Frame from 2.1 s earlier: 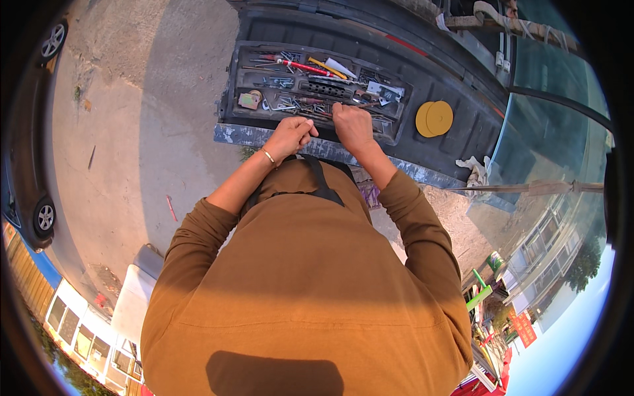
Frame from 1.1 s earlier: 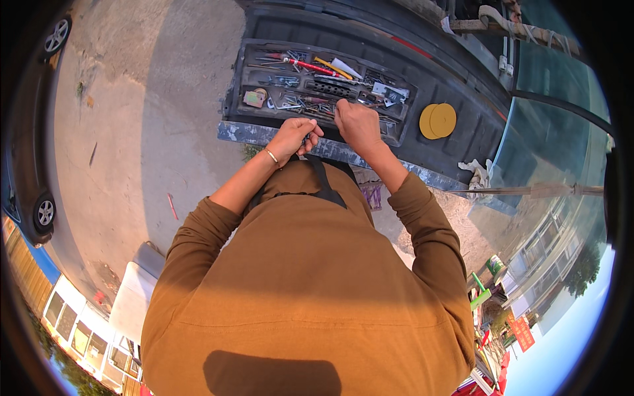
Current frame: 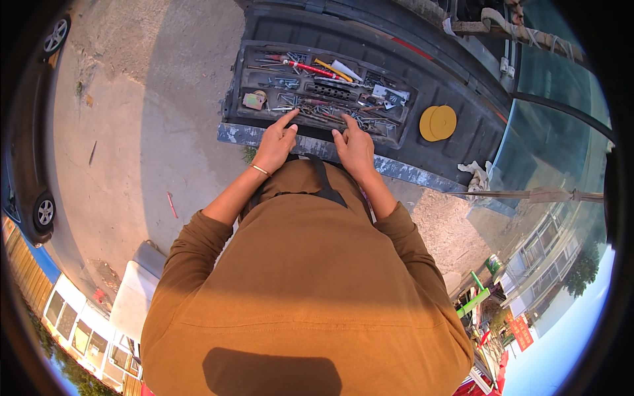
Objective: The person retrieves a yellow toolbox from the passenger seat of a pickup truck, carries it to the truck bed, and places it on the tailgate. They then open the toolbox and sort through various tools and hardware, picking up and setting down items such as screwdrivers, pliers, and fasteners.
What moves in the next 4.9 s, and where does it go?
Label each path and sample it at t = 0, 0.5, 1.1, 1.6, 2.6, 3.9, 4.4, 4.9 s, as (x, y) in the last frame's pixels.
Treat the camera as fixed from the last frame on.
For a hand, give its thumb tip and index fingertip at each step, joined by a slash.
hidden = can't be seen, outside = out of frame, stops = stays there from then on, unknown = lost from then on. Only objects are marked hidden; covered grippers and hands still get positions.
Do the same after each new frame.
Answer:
left hand: (295, 126)/(297, 112) (292, 115)/(298, 107) (300, 115)/(304, 109) (309, 114)/(310, 101) (305, 122)/(309, 107) (303, 128)/(305, 107) (301, 128)/(300, 105) (296, 112)/(296, 101)
right hand: (335, 132)/(342, 117) (361, 121)/(366, 118) (356, 117)/(361, 112) (353, 120)/(357, 117) (354, 128)/(356, 125) (349, 125)/(352, 124) (342, 121)/(344, 120) (354, 120)/(356, 120)

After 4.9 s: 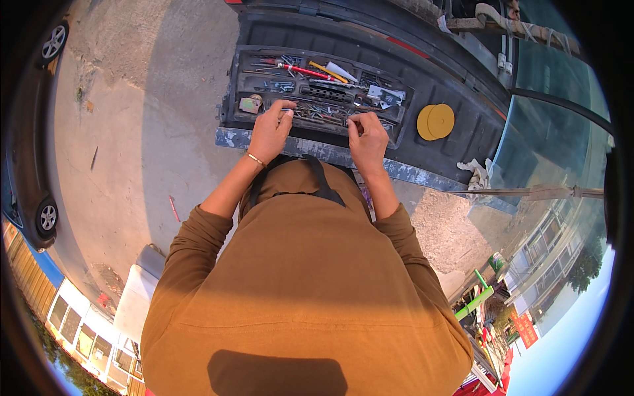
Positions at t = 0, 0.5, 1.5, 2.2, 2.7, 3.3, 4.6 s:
thin metal drill bit: (334, 117) (335, 119) (332, 118) (326, 118) (324, 115) (311, 116) (372, 117)
left hand: (292, 114)/(292, 104) (314, 110)/(316, 106) (291, 103)/(286, 112) (262, 94)/(266, 110) (265, 99)/(275, 108) (290, 103)/(293, 113) (307, 112)/(307, 109)
right hand: (350, 121)/(352, 121) (350, 123)/(353, 124) (348, 123)/(350, 124) (340, 120)/(341, 121) (336, 120)/(339, 120) (324, 119)/(328, 119) (383, 124)/(384, 122)

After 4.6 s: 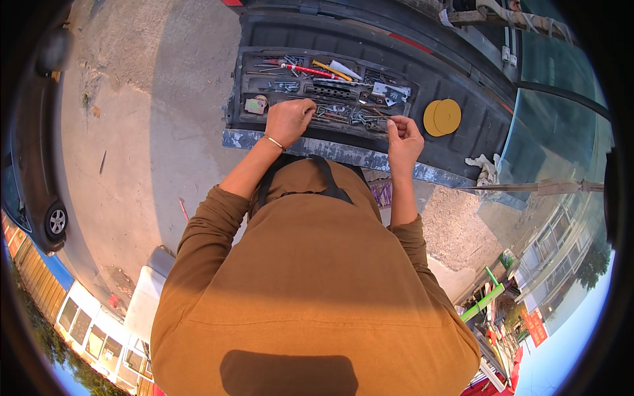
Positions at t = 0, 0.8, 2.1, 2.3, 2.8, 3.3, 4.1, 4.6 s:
thin metal drill bit: (377, 114) (371, 115) (334, 116) (311, 116) (319, 114) (309, 116) (336, 119) (322, 119)
handful of dark screws: hidden hidden (264, 142) (249, 137) hidden hidden hidden hidden
left hand: (312, 111)/(313, 108) (318, 112)/(312, 106) (272, 127)/(272, 133) (253, 114)/(255, 133) (265, 113)/(274, 122) (265, 107)/(272, 121) (267, 111)/(272, 122) (282, 115)/(287, 121)
right hand: (389, 121)/(390, 119) (382, 120)/(382, 119) (348, 120)/(347, 116) (323, 115)/(321, 111) (333, 114)/(333, 112) (321, 116)/(321, 114) (349, 126)/(350, 127) (332, 124)/(333, 123)

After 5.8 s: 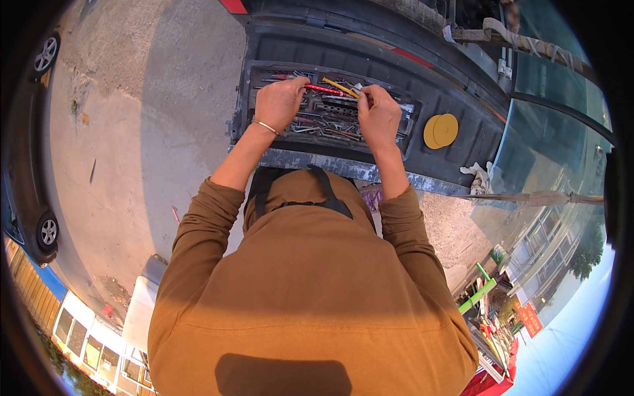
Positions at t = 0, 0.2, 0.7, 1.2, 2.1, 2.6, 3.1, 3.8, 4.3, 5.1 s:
red-handled pen-shaped tool: (319, 89) (314, 91) (310, 95) (317, 93) (347, 95) (347, 95) (347, 95) (347, 95) (347, 95) hidden
white tapered plastic piece: (361, 90) (373, 107) hidden hidden (376, 108) stops
thin metal drill bit: hidden hidden hidden hidden hidden hidden hidden (350, 103) (353, 103) (362, 88)
left hand: (304, 89)/(307, 82) (297, 92)/(299, 85) (290, 100)/(293, 90) (303, 98)/(301, 93) (326, 85)/(325, 87) (324, 84)/(323, 86) (323, 83)/(322, 88) (315, 87)/(322, 100) (353, 70)/(354, 82) (337, 90)/(340, 91)
right hand: (363, 94)/(365, 94) (382, 101)/(383, 100) (345, 92)/(347, 91) (348, 95)/(350, 95) (383, 110)/(383, 109) (384, 112)/(384, 112) (376, 109)/(376, 107) (366, 106)/(367, 105) (368, 103)/(369, 103) (373, 94)/(374, 93)

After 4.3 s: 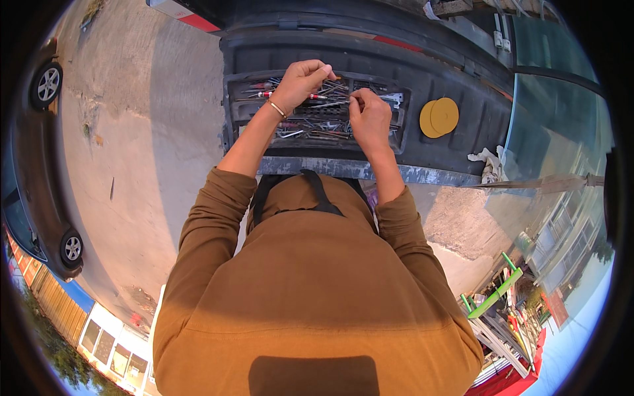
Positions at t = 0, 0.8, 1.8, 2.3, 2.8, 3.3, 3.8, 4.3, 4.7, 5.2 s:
thin metal drill bit: (338, 101) (344, 84) (342, 102) stops
left hand: (329, 67)/(334, 79) (322, 90)/(326, 90) (318, 92)/(327, 90) (318, 92)/(329, 90) (321, 92)/(326, 91) (325, 90)/(323, 89) (323, 89)/(322, 87) (328, 90)/(326, 88) (328, 89)/(326, 87) (326, 82)/(324, 81)
right hand: (353, 99)/(355, 98) (357, 88)/(357, 87) (364, 98)/(365, 97) (365, 98)/(366, 98) (366, 100)/(366, 99) (364, 102)/(365, 100) (360, 100)/(362, 99) stops

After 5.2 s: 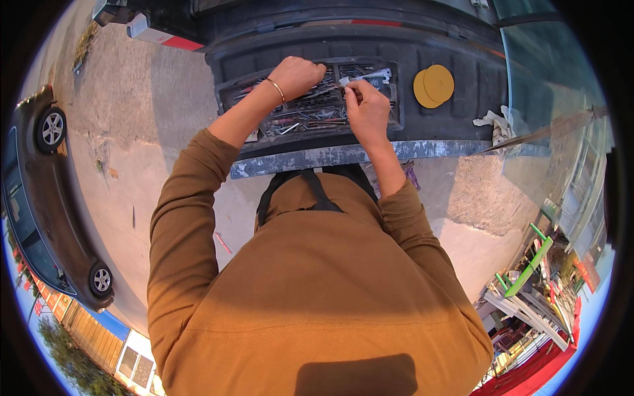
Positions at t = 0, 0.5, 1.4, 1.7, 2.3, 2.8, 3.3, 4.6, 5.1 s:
thin metal drill bit: (333, 89) (326, 91) (328, 94) (333, 94) (338, 96) (343, 97) (345, 99) (349, 101) (319, 123)
handful of dark screws: hidden hidden hidden hidden (284, 78) hidden hidden hidden (272, 126)
left hand: (313, 75)/(311, 73) (315, 75)/(317, 73) (315, 80)/(313, 80) (315, 81)/(314, 81) (292, 56)/(296, 72) (323, 74)/(319, 76) (324, 80)/(321, 78) (317, 80)/(316, 79) (271, 113)/(277, 125)
right hand: (348, 88)/(349, 87) (337, 89)/(339, 88) (339, 95)/(339, 93) (343, 96)/(344, 94) (350, 97)/(349, 96) (355, 101)/(353, 99) (357, 103)/(356, 101) (362, 104)/(361, 103) (334, 121)/(333, 121)

